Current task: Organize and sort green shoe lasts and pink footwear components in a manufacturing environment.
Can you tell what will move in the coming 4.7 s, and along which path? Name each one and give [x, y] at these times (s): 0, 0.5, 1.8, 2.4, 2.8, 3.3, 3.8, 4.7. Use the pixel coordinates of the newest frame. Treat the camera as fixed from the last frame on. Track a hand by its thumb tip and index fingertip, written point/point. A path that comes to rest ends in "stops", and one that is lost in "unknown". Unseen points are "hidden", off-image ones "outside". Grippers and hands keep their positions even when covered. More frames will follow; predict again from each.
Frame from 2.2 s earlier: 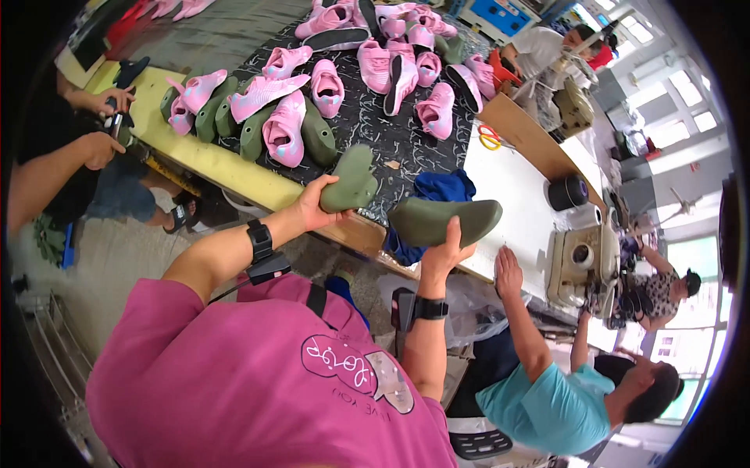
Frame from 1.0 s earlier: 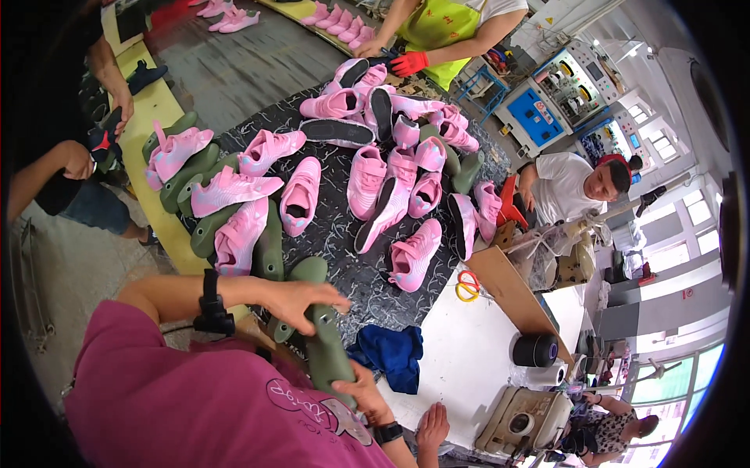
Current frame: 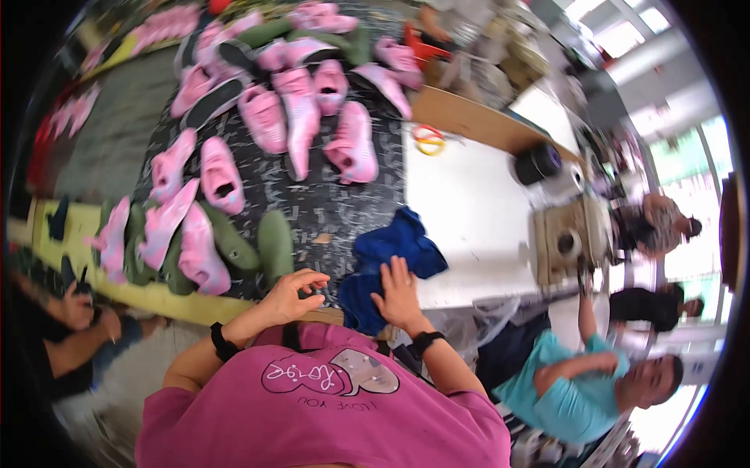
blue cloth: [389, 263] [400, 268] [379, 245] stops
left hand: [320, 301]/[328, 281] [373, 263]/[369, 242] [388, 351]/[395, 350] outside outside outside outside outside
right hand: [376, 294]/[386, 265] [395, 265]/[397, 260] [373, 453]/[379, 447] outside unknown

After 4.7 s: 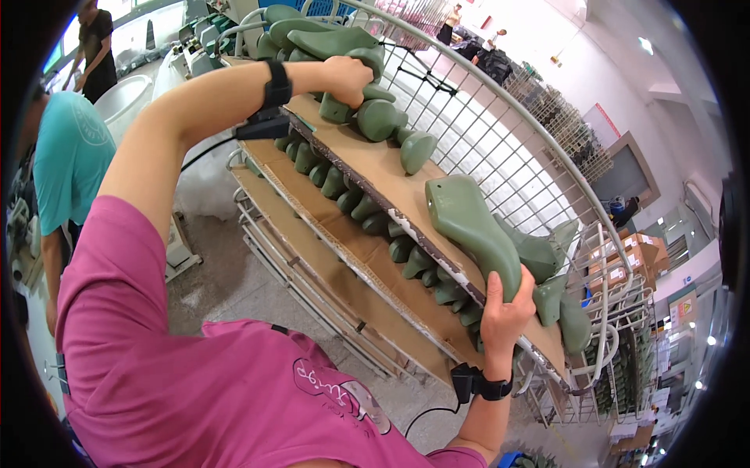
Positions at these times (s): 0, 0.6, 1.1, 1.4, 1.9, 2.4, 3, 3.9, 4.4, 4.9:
green shoe last: [475, 230] [479, 243] [244, 305] [167, 374] [106, 420] [67, 407] hidden hidden hidden hidden
green shoe last: [346, 103] [198, 209] [137, 365] [137, 426] [143, 464] [113, 457] [113, 457] hidden hidden hidden
left hand: [351, 103]/[362, 82] [156, 261]/[171, 205] [125, 403]/[124, 381] [139, 464]/[134, 446] outside [112, 462]/[111, 452] outside [251, 462]/[248, 459] [296, 415]/[292, 416] [307, 354]/[309, 361]
right hand: [497, 275]/[514, 264] [523, 282]/[533, 274] [267, 281]/[270, 277] [155, 347]/[161, 342] [83, 395]/[87, 391] unknown

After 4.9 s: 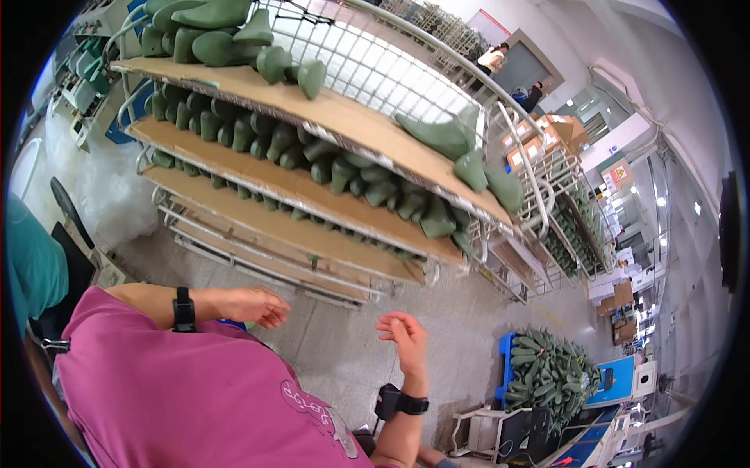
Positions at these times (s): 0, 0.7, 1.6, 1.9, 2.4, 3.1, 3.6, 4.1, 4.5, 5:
green shoe last: [471, 170] [477, 174] [427, 171] [389, 185] [282, 215] [242, 232] [259, 273] [256, 355] [268, 409] [305, 460]
green shoe last: [308, 77] [308, 77] [308, 77] [308, 77] [308, 77] [323, 87] [421, 212] [328, 449] outside outside
left hand: [283, 305]/[288, 311] [260, 237]/[271, 242] [416, 216]/[434, 210] [375, 215]/[403, 185] [261, 232]/[290, 208] [221, 233]/[245, 232] [245, 257]/[253, 276] [252, 352]/[244, 355] [267, 412]/[255, 406] [316, 466]/[298, 458]
right hand: [397, 319]/[391, 314] [491, 173]/[501, 181] [421, 178]/[446, 154] [405, 184]/[412, 158] [351, 92]/[357, 91] [343, 107]/[363, 106] [445, 261]/[442, 267] outside/[318, 467] outside outside

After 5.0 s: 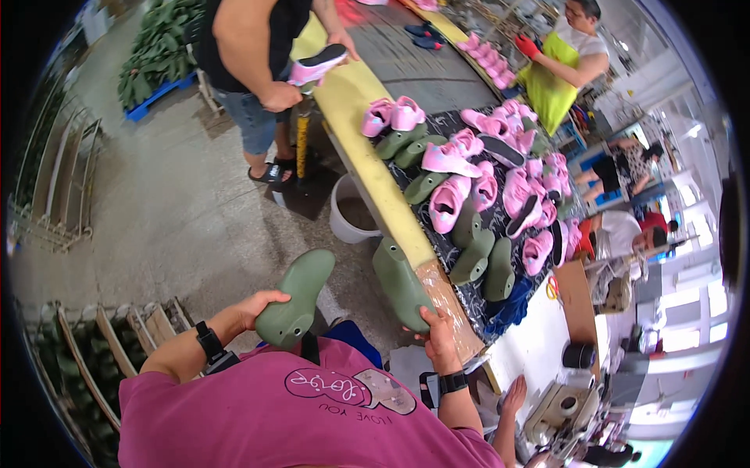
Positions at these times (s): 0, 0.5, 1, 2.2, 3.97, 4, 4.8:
green shoe last: [295, 298] [423, 253] [490, 230] hidden hidden hidden hidden
green shoe last: [402, 284] [498, 256] [545, 201] hidden hidden hidden hidden
left hand: [287, 295]/[299, 303] [428, 247]/[430, 258] [466, 249]/[470, 265] [232, 388]/[238, 372] unknown
right hand: [423, 308]/[419, 307] [512, 284]/[502, 283] [553, 218]/[547, 215] [238, 272]/[225, 265] unknown

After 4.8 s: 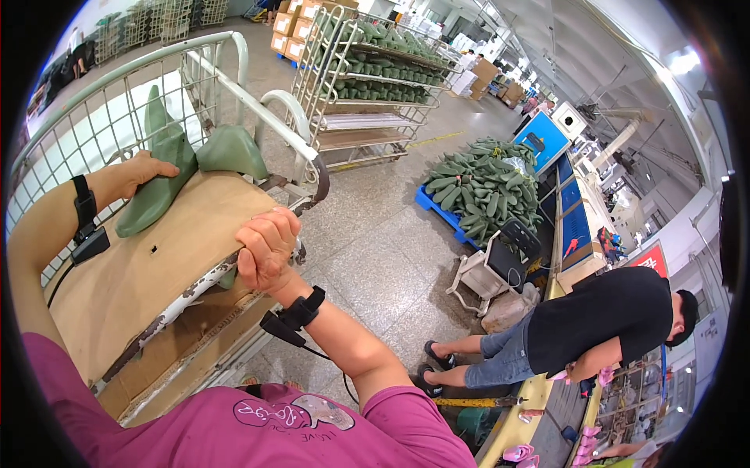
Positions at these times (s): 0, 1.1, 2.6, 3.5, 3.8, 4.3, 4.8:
green shoe last: [159, 185] [242, 406] [190, 429] [205, 411] [221, 401] [224, 409] [184, 432]
left hand: [175, 170]/[159, 161] [226, 427]/[250, 386] [188, 443]/[185, 399] [209, 441]/[200, 397] [223, 436]/[218, 389] [227, 440]/[224, 403] [176, 459]/[179, 418]
right hand: [241, 250]/[240, 235] [259, 305]/[250, 282] [212, 398]/[209, 382] [219, 265]/[219, 242] [198, 245]/[194, 228] [227, 290]/[256, 290] [220, 283]/[237, 266]

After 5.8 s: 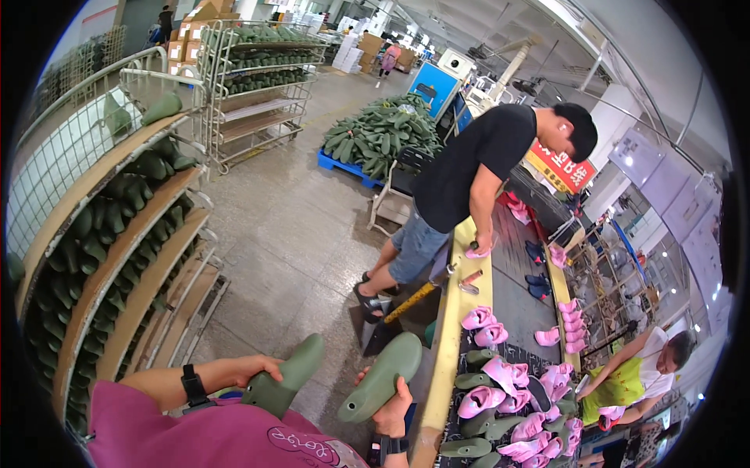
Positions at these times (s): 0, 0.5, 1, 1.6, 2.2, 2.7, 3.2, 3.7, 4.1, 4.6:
green shoe last: [285, 377] [376, 391] [432, 361] [486, 411] [501, 407] [510, 408] [499, 406] hidden hidden hidden
green shoe last: [381, 377] [413, 423] [478, 452] outside outside [566, 444] hidden hidden hidden hidden
left hand: [280, 378]/[293, 375] [372, 385]/[374, 396] [430, 357]/[428, 367] [490, 407]/[484, 416] [498, 408]/[504, 398] [484, 408]/[495, 391] [419, 398]/[417, 389] [275, 364]/[275, 359] [204, 350]/[205, 347] [186, 334]/[186, 333]
right hand: [402, 379]/[378, 365] [422, 426]/[427, 418] [488, 452]/[501, 457] outside outside [557, 454]/[556, 450] [522, 411]/[517, 406] [372, 333]/[365, 323] [263, 295]/[256, 288] [198, 215]/[192, 212]

